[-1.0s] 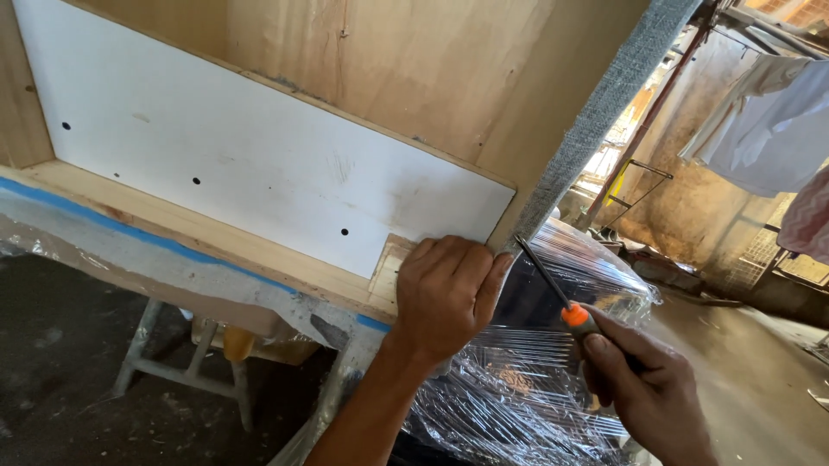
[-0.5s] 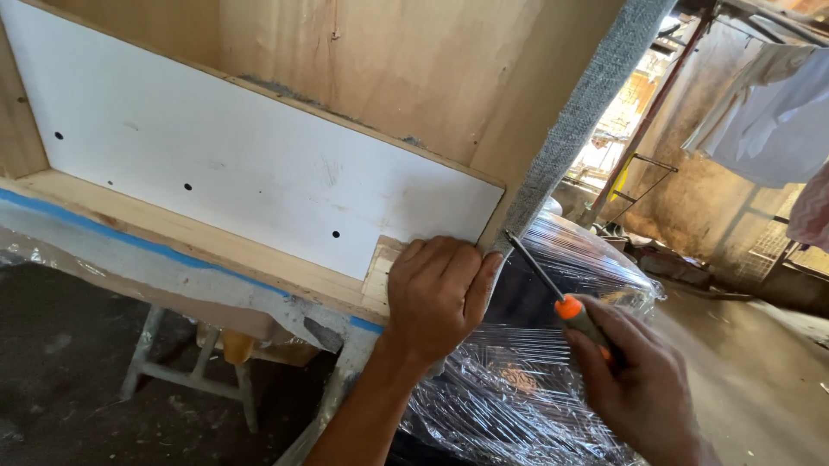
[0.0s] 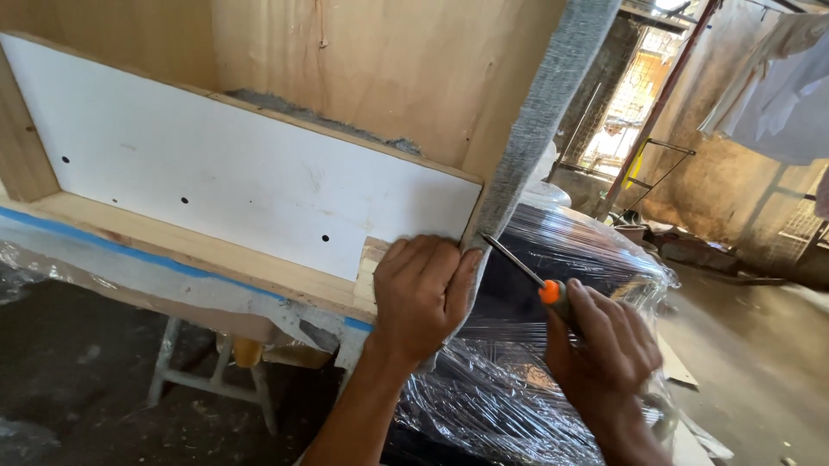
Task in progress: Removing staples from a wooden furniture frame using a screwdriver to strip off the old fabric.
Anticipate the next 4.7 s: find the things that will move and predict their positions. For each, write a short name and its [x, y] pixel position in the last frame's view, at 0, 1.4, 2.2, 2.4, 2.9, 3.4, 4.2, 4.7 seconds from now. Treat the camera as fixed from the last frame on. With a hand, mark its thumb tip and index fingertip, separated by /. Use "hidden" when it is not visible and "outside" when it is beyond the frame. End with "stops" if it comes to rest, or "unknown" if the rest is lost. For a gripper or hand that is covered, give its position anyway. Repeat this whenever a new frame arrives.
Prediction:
screwdriver with orange and dark handle: [551, 291] hidden [595, 274] [598, 280] [605, 274] [596, 275] [578, 266] [600, 276]
left hand: [475, 253]/[461, 270] [526, 233]/[497, 259] [489, 236]/[472, 248] [484, 236]/[470, 247] [481, 235]/[470, 249] [487, 237]/[472, 255] stops
right hand: [553, 292]/[564, 291] [557, 423]/[548, 411] [607, 305]/[616, 261] [613, 306]/[622, 267] [627, 303]/[627, 269] [608, 303]/[615, 262] [591, 302]/[598, 255] [601, 293]/[614, 264]

